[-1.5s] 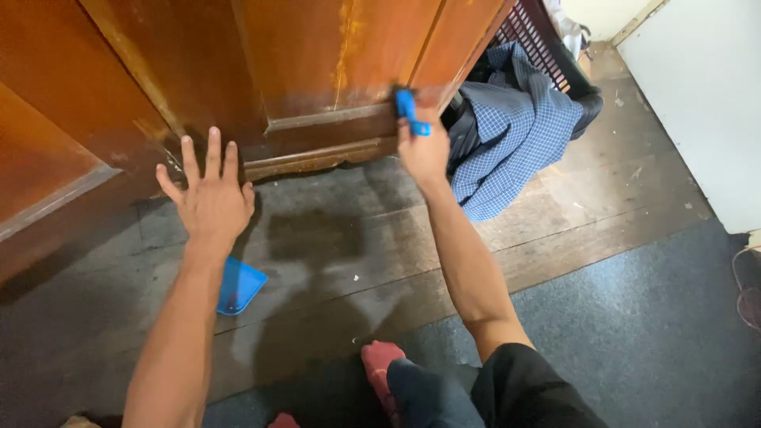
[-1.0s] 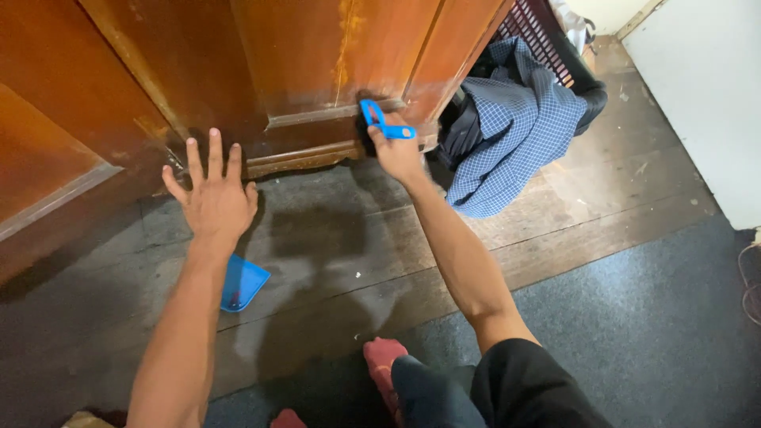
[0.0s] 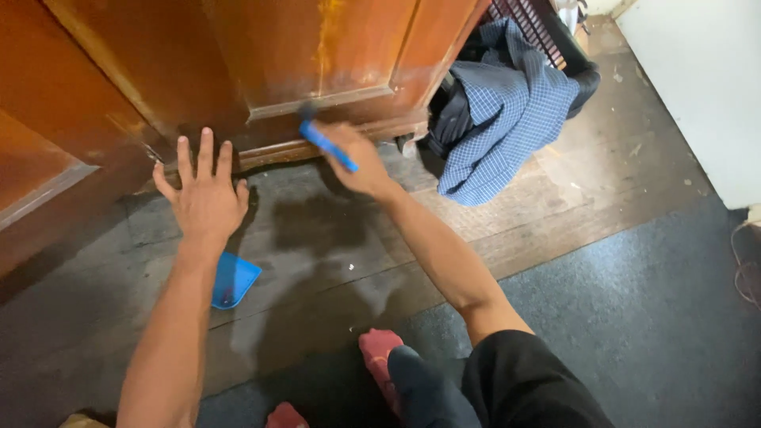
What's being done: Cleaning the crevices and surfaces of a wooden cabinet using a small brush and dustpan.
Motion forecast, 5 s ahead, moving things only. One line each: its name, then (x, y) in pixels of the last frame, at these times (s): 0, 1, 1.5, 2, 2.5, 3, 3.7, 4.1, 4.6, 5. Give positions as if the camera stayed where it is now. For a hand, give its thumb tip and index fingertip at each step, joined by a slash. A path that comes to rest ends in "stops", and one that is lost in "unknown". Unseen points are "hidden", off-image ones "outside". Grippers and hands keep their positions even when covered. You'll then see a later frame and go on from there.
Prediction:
small blue hand brush: (323, 139) (351, 142) (252, 191) (247, 167) (194, 166) (187, 158) (268, 159) (104, 180) outside outside
wooden cabinet door with round lock: (59, 131) (3, 162) outside outside outside outside outside outside outside outside
left hand: (239, 183)/(226, 147) (206, 176)/(204, 132) (184, 168)/(202, 131) (156, 192)/(153, 151) (124, 229)/(95, 184) (126, 228)/(102, 186) (132, 228)/(111, 192) outside outside outside
right hand: (322, 148)/(313, 135) (355, 153)/(349, 127) (265, 192)/(233, 174) (240, 163)/(221, 146) (211, 177)/(207, 166) (199, 170)/(204, 162) (280, 159)/(256, 141) (117, 183)/(81, 164) outside outside

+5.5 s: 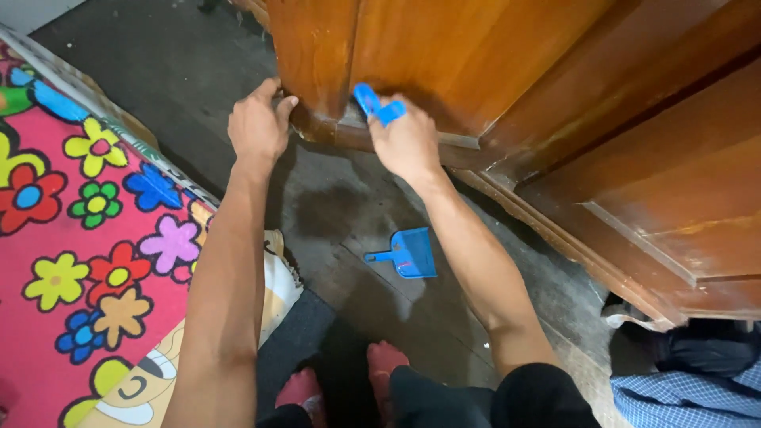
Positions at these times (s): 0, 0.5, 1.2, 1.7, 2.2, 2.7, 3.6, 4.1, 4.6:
small blue hand brush: (376, 105) (371, 120) (369, 129) (370, 126) (380, 124) (398, 139) (474, 155) (465, 165) (377, 174)
wooden cabinet door with round lock: (434, 71) (436, 74) (431, 80) (432, 79) (431, 81) (435, 77) (429, 81) (425, 86) (432, 83)
right hand: (374, 114)/(374, 110) (366, 127)/(370, 128) (368, 138)/(366, 122) (367, 131)/(368, 127) (372, 129)/(372, 112) (405, 150)/(404, 140) (472, 172)/(483, 143) (460, 177)/(465, 152) (390, 170)/(373, 149)

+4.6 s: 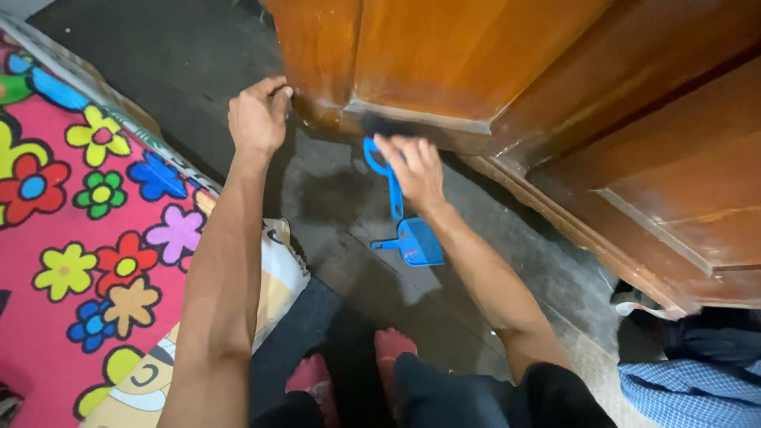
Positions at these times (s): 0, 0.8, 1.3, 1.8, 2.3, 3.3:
small blue hand brush: (383, 164) (484, 176) (487, 186) (405, 151) (461, 189) (436, 159)
wooden cabinet door with round lock: (440, 69) (437, 85) (452, 71) (459, 72) (454, 80) (442, 80)
left hand: (284, 88)/(286, 82) (361, 121)/(337, 75) (394, 100)/(382, 52) (370, 97)/(385, 45) (375, 97)/(378, 56) (332, 159)/(326, 119)
right hand: (396, 160)/(379, 138) (498, 155)/(495, 160) (496, 196)/(504, 167) (410, 170)/(417, 127) (460, 184)/(478, 165) (438, 165)/(438, 137)

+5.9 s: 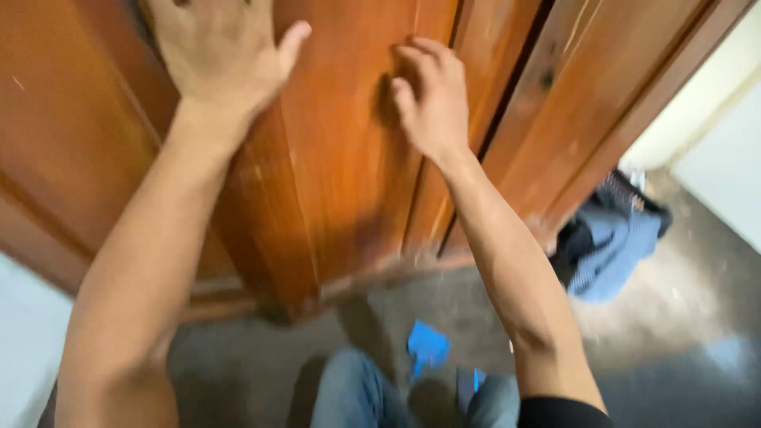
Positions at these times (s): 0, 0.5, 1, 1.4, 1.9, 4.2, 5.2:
wooden cabinet door with round lock: (339, 149) (339, 91) (339, 9) (335, 14) outside hidden (356, 102)
black binder clip: hidden outside outside outside outside (542, 81) (542, 81)
right hand: (400, 80)/(404, 50) outside outside outside outside (550, 101)/(582, 94) (318, 173)/(315, 129)

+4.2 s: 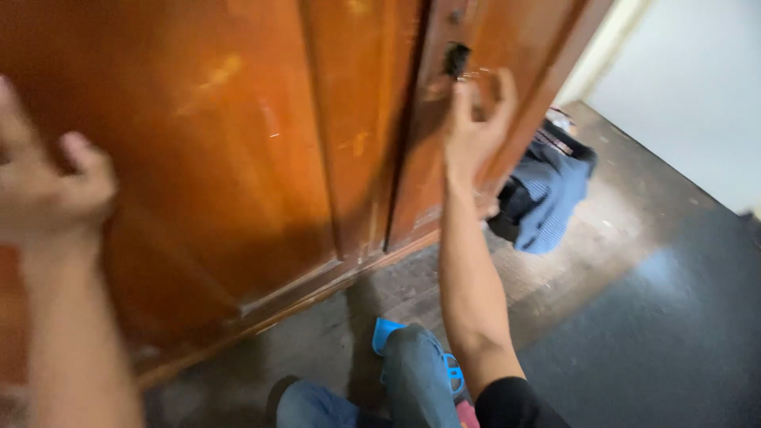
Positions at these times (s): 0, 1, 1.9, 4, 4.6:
wooden cabinet door with round lock: hidden (215, 128) (219, 126) (223, 182) (221, 174)
right hand: (467, 87)/(502, 74) (197, 229)/(171, 175) (205, 219)/(173, 164) (140, 268)/(99, 218) (139, 263)/(103, 215)

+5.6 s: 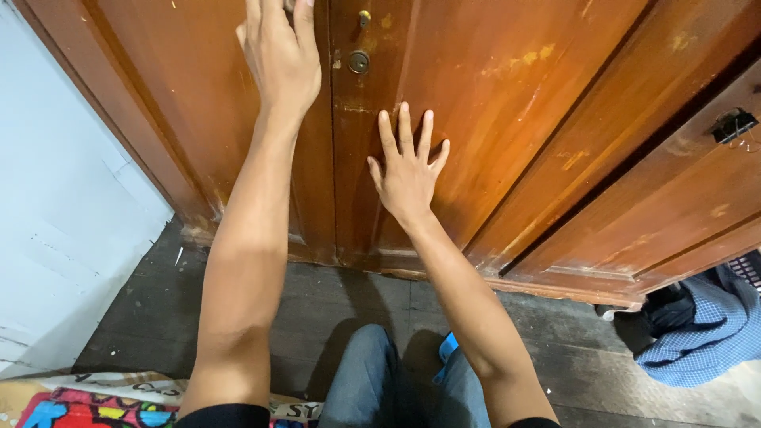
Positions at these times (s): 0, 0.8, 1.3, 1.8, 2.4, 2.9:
wooden cabinet door with round lock: (466, 125) (467, 108) (462, 121) (453, 144) (444, 158) (454, 133)
wooden cabinet door with metal handle: (204, 119) (249, 155) stops
left hand: outside/(302, 9) (332, 11)/outside (342, 65)/(317, 28) (339, 82)/(308, 52) (340, 110)/(318, 87) (336, 146)/(336, 120)
right hand: (372, 158)/(382, 113) (375, 141)/(383, 97) stops

